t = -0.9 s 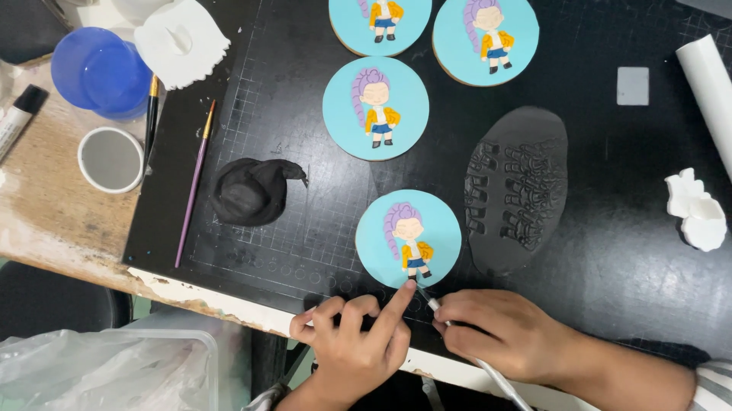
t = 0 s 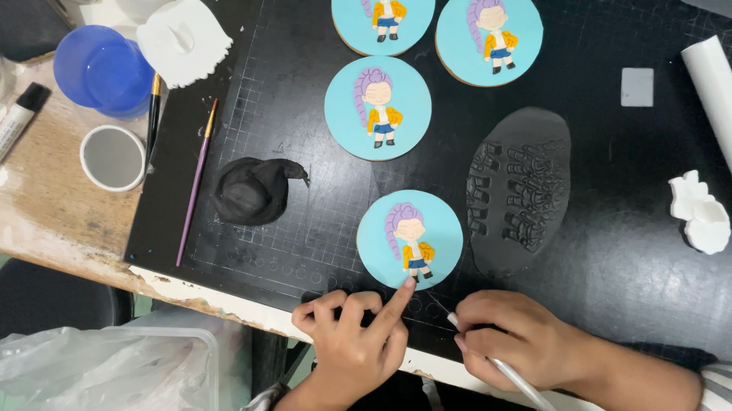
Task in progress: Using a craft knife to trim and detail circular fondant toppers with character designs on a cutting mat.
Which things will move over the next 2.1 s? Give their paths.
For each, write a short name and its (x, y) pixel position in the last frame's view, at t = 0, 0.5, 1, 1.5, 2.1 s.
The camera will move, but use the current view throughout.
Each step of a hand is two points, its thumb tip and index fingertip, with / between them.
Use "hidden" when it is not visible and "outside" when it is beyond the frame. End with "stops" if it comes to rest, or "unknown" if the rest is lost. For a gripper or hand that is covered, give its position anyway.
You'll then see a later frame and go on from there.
silver craft knife: (487, 354) (477, 344) (464, 336) (465, 334) (473, 338)
right hand: (457, 339)/(473, 343) (445, 373)/(467, 340) (426, 349)/(452, 325) (430, 347)/(449, 320) (444, 348)/(454, 326)

